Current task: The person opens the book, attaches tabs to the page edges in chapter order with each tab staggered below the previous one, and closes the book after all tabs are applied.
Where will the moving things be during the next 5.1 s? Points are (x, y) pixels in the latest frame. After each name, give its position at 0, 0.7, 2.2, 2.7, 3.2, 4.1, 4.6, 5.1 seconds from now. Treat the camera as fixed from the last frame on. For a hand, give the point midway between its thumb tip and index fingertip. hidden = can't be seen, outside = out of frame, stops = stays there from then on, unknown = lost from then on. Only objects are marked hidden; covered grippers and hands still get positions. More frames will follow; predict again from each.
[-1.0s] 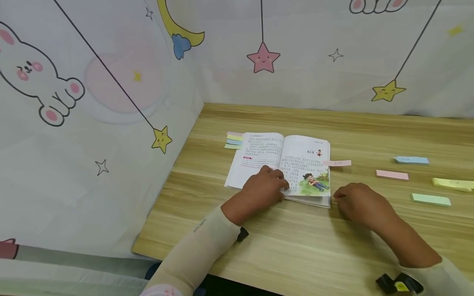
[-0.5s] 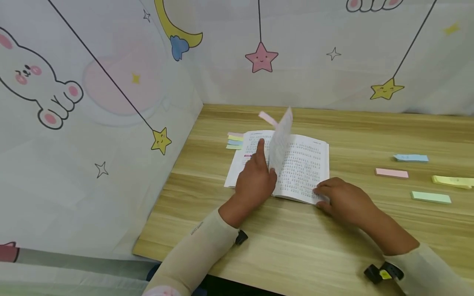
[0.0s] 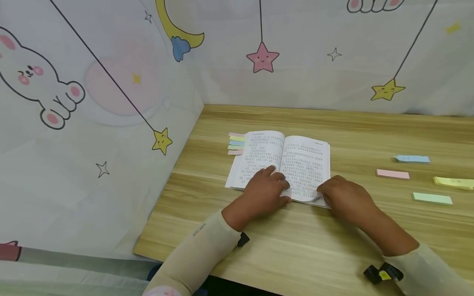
left hand: (283, 192) (269, 155) (279, 157) (273, 161) (284, 183) (264, 148) (284, 191) (273, 153)

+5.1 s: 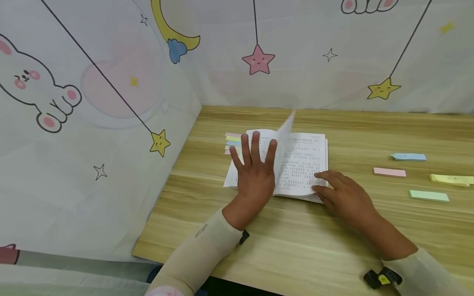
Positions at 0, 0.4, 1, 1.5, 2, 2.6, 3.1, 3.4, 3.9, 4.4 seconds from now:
left hand: (270, 153) (283, 184) (259, 152) (282, 189) (280, 178) (280, 186) (268, 158) (269, 170) (278, 182) (274, 177)
right hand: (309, 189) (315, 188) (318, 176) (318, 173) (309, 178) (314, 175) (311, 179) (312, 179) (314, 174) (310, 180)

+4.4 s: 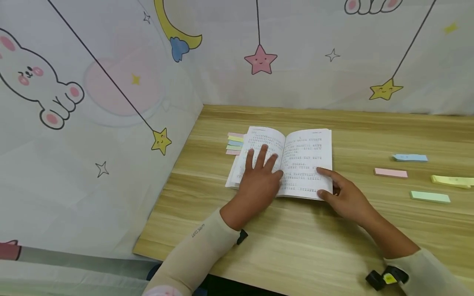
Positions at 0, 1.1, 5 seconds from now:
left hand: (275, 176) (285, 190) (281, 189)

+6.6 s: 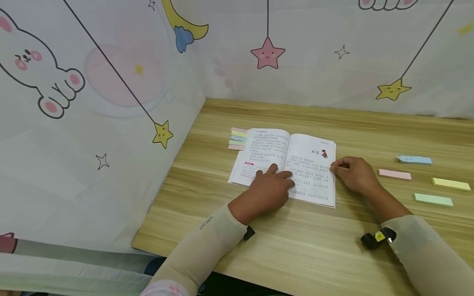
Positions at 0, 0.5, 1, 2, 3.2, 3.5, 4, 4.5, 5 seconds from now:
yellow sticky tab: (343, 168) (342, 169) (343, 171) (256, 128) (236, 151) stops
left hand: (285, 188) (285, 188) (285, 190) (269, 152) (286, 181) (289, 188) (276, 160) (292, 189) (282, 165)
right hand: (325, 167) (326, 168) (337, 175) (324, 189) (316, 189) stops

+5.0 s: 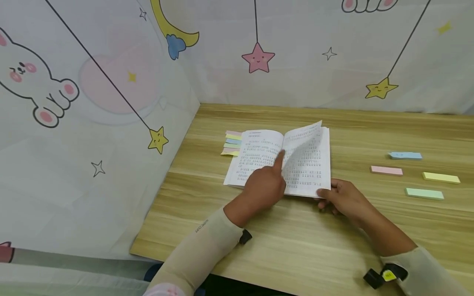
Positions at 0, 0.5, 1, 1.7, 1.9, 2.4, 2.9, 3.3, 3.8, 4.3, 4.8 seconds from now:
left hand: (276, 165) (283, 183) (276, 166) (286, 186) (272, 165) (281, 188) stops
right hand: (310, 188) (311, 188) (309, 187) (308, 189) (309, 188) (314, 189) (380, 154) (401, 153) (397, 150) (401, 152) (398, 145)

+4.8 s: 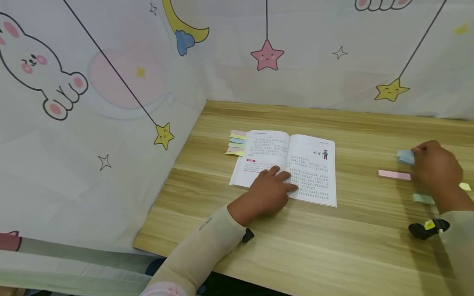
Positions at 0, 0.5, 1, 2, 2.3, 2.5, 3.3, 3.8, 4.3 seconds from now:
yellow sticky tab: (235, 153) (235, 153) (235, 153) (235, 153) (235, 153) (235, 153) (235, 153) (239, 152) (281, 133)
blue sticky tab: (412, 154) (351, 164) (344, 173) (344, 174) (344, 175) stops
right hand: (408, 149) (339, 161) (329, 172) (330, 174) (329, 174) (328, 174) (319, 200) (320, 199) (320, 191)

